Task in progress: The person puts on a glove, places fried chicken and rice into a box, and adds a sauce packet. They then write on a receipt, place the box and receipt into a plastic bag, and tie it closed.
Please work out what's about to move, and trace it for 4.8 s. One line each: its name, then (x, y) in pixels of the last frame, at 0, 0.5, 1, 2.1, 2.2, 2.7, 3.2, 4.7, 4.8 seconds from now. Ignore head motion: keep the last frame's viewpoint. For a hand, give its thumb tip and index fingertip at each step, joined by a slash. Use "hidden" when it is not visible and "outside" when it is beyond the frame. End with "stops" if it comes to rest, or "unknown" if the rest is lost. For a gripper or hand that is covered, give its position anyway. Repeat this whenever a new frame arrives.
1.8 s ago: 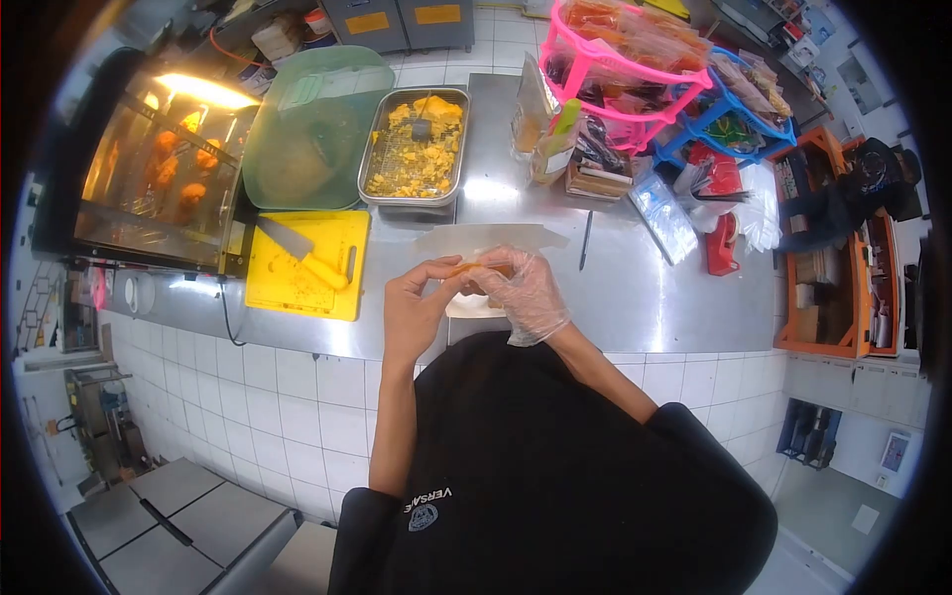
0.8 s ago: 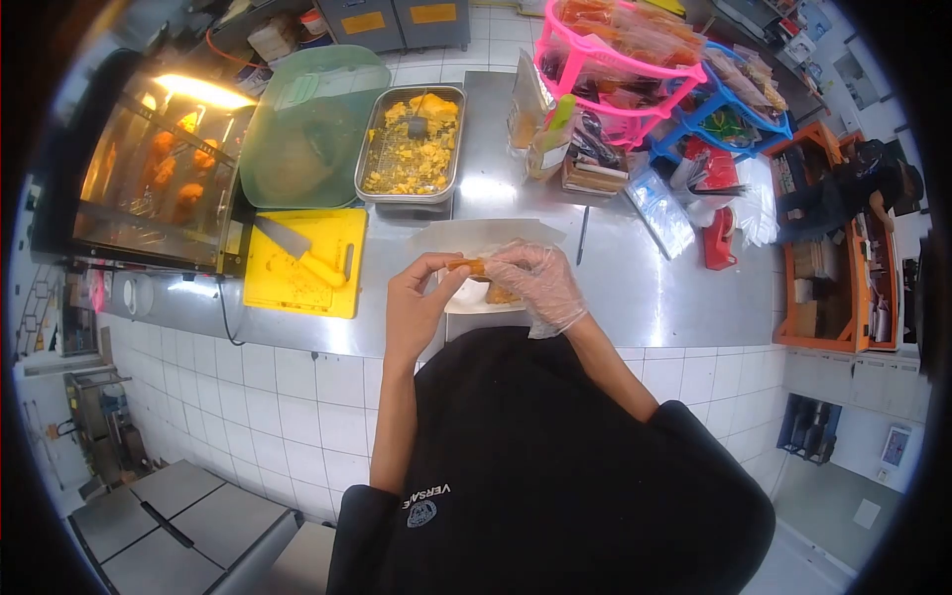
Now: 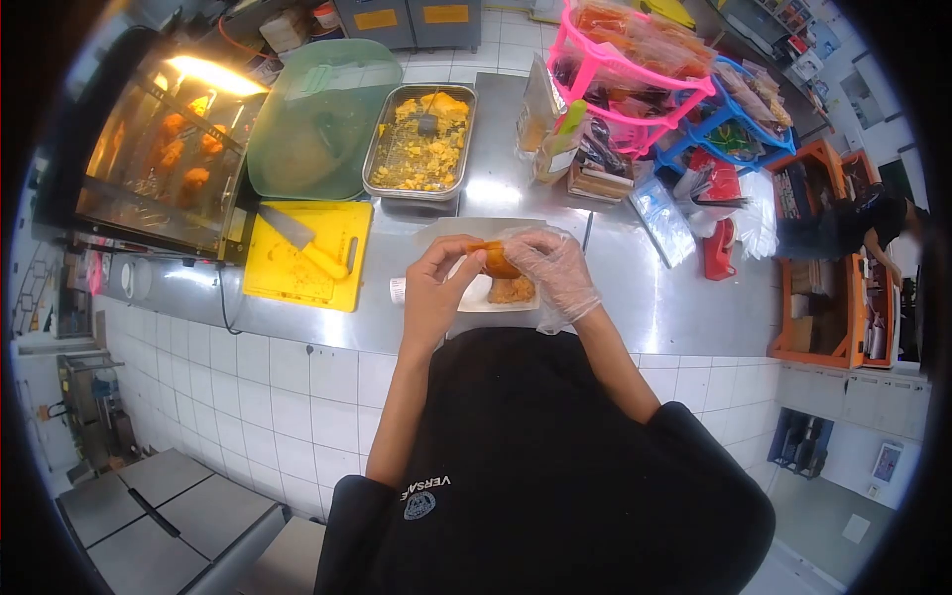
orange sauce packet: (500, 260) (494, 263) (502, 257) (502, 257) (503, 256) (490, 264) (489, 263) (482, 265) (476, 263)
left hand: (483, 258)/(483, 250) (483, 257)/(483, 246) (493, 366)/(488, 335) (402, 335)/(425, 280) (415, 265)/(399, 234) (474, 270)/(449, 226) (487, 285)/(469, 235) (481, 289)/(463, 240) (475, 291)/(456, 241)

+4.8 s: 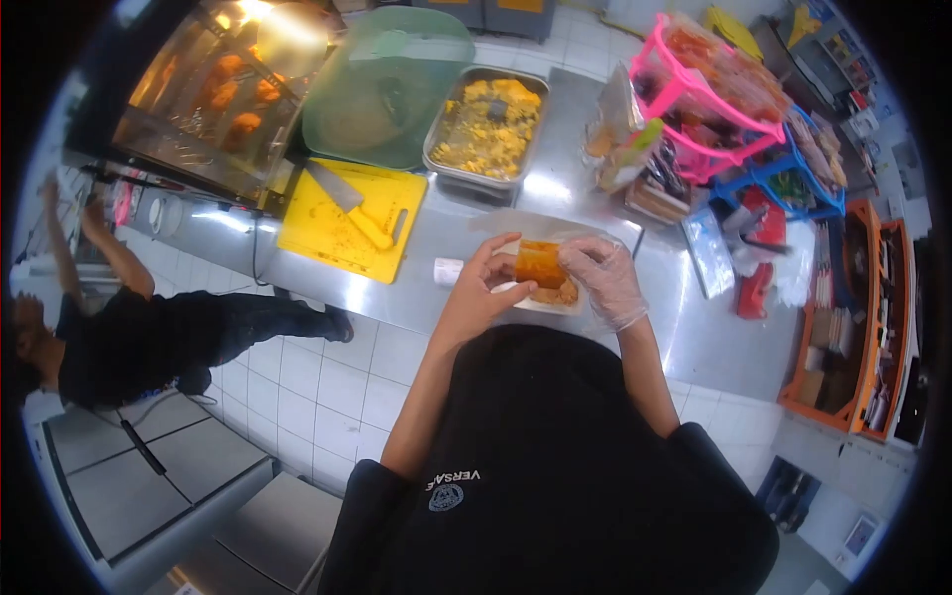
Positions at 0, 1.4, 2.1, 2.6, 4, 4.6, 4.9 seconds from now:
orange sauce packet: (540, 263) (92, 452) (103, 473) (105, 486) (98, 481) stops
left hand: (535, 291)/(522, 237) (219, 424)/(222, 404) (215, 416)/(217, 397) unknown
right hand: (563, 255)/(559, 253) (128, 334)/(135, 328) (139, 362)/(145, 356) (138, 378)/(141, 366) (377, 337)/(373, 332) (383, 341)/(377, 333) (386, 338)/(384, 331)

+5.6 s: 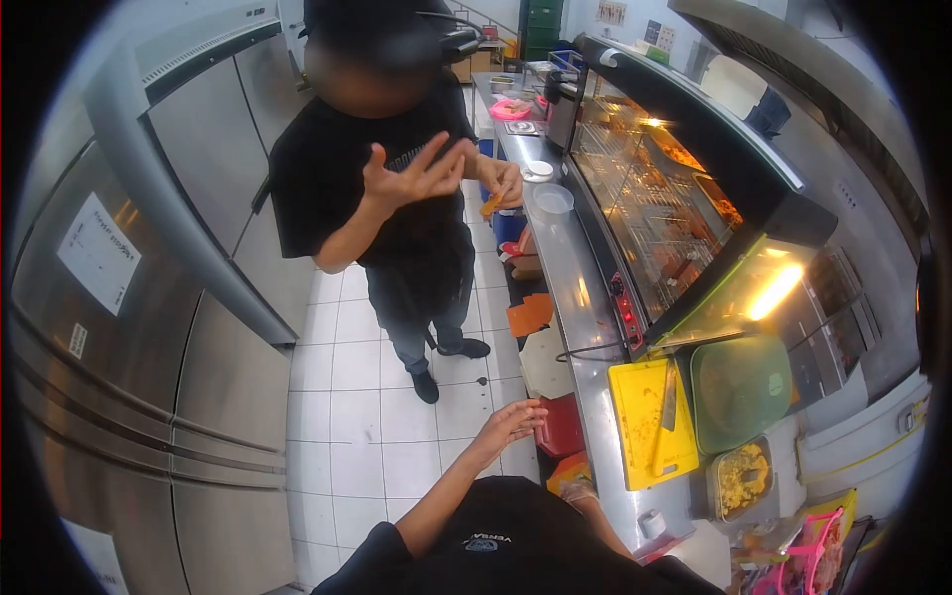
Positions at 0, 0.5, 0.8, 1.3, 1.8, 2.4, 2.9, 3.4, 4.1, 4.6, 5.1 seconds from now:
orange sauce packet: (491, 205) (491, 205) (491, 205) (491, 205) (491, 205) (530, 287) (577, 378) (609, 446) (639, 519) (695, 554) (712, 592)
right hand: (561, 495)/(562, 493) (559, 504)/(564, 501) (560, 504)/(565, 501) (547, 404)/(547, 408) (487, 300)/(516, 293) (527, 296)/(532, 297) (572, 391)/(579, 398) (582, 472)/(586, 475) (633, 521)/(637, 524) (683, 561)/(684, 554) outside

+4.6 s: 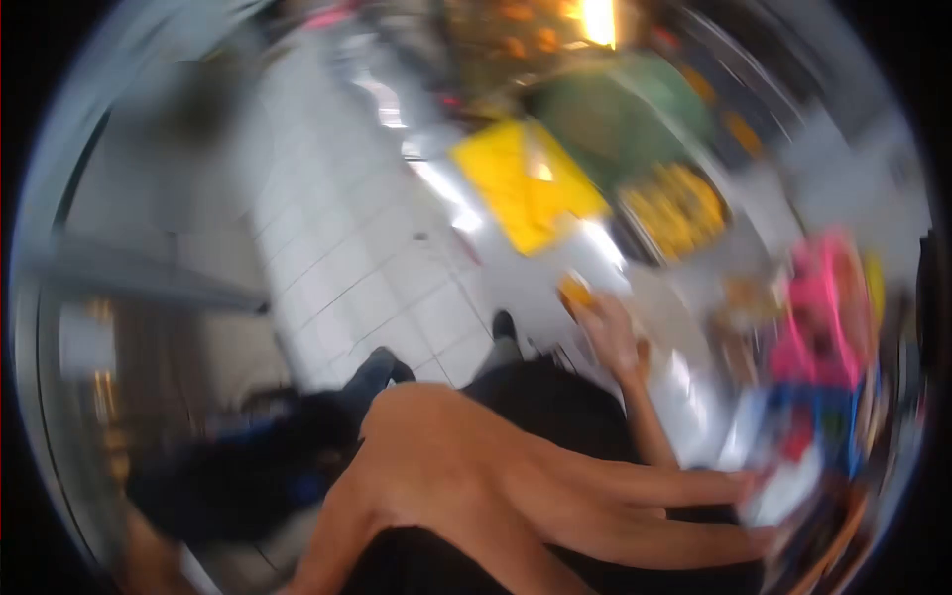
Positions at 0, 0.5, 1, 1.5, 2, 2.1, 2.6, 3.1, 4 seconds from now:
orange sauce packet: (574, 292) (670, 359) (644, 322) stops
white paper receipt: (571, 283) (571, 283) (571, 283) (571, 283) (590, 293) (593, 291) (588, 269) (584, 252) (590, 252)
left hand: (366, 577)/outside (620, 303)/(617, 286) (622, 298)/(617, 277) (563, 272)/(550, 249) (583, 282)/(590, 249) (591, 288)/(596, 256) (594, 245)/(598, 228) (584, 215)/(585, 217) (580, 211)/(583, 222)
right hand: (579, 310)/(585, 303) (669, 367)/(669, 371) (654, 334)/(658, 335) (680, 341)/(684, 343) (619, 287)/(624, 297) (617, 281)/(622, 291) (606, 260)/(631, 269) (604, 241)/(632, 235) (612, 242)/(634, 234)

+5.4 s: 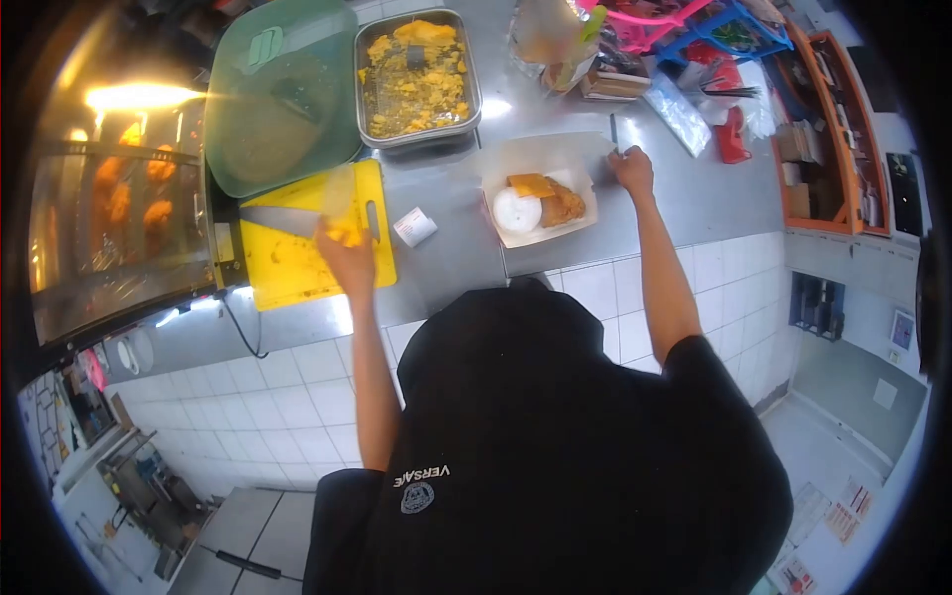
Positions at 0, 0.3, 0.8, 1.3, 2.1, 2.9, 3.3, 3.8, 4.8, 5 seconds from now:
white paper receipt: (414, 228) (419, 223) (653, 181) (636, 178) (634, 176) (636, 174) (634, 174) (634, 174) (625, 159) (625, 159)
black pen: (614, 137) (636, 155) (674, 162) (634, 144) (650, 182) (655, 192) (657, 196) (658, 200) (623, 171) (623, 171)
left hand: (369, 228)/(333, 218) (422, 226)/(380, 216) (659, 189)/(630, 147) (646, 206)/(633, 170) (644, 198)/(626, 160) (648, 203)/(629, 158) (646, 203)/(627, 159) (648, 205)/(627, 156) (554, 214)/(508, 193) (534, 209)/(504, 202)
right hand: (614, 153)/(627, 158) (623, 154)/(629, 161) (663, 166)/(658, 175) (640, 155)/(651, 154) (645, 175)/(642, 171) (650, 185)/(647, 182) (651, 190)/(648, 187) (650, 194)/(648, 192) (591, 210)/(600, 177) (577, 191)/(576, 191)

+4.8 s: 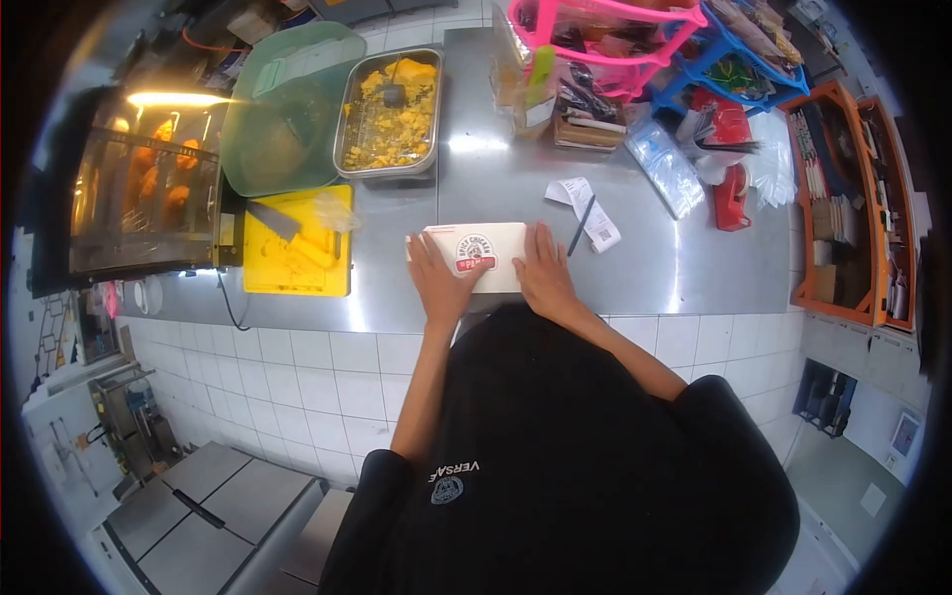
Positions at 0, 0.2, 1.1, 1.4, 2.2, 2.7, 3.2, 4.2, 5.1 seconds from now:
paper takeaway box: (476, 256) (476, 256) (480, 252) (479, 248) (486, 245) (494, 242) stops
clear plastic bag: (771, 156) (771, 156) (771, 156) (771, 156) (771, 156) (775, 146) (779, 144) (772, 146) (793, 178)
left hand: (478, 261)/(430, 235) (450, 254)/(436, 242) (434, 263)/(427, 241) (457, 287)/(470, 253) (492, 272)/(498, 251) (782, 230)/(782, 221) (760, 188)/(753, 172) (776, 177)/(767, 161) (775, 170)/(766, 150)
right hand: (516, 262)/(535, 229) (510, 241)/(519, 241) (520, 250)/(525, 255) (483, 283)/(479, 248) (742, 191)/(742, 183) (766, 170)/(764, 167) (770, 138)/(774, 126) (776, 145)/(774, 142) (815, 226)/(811, 227)

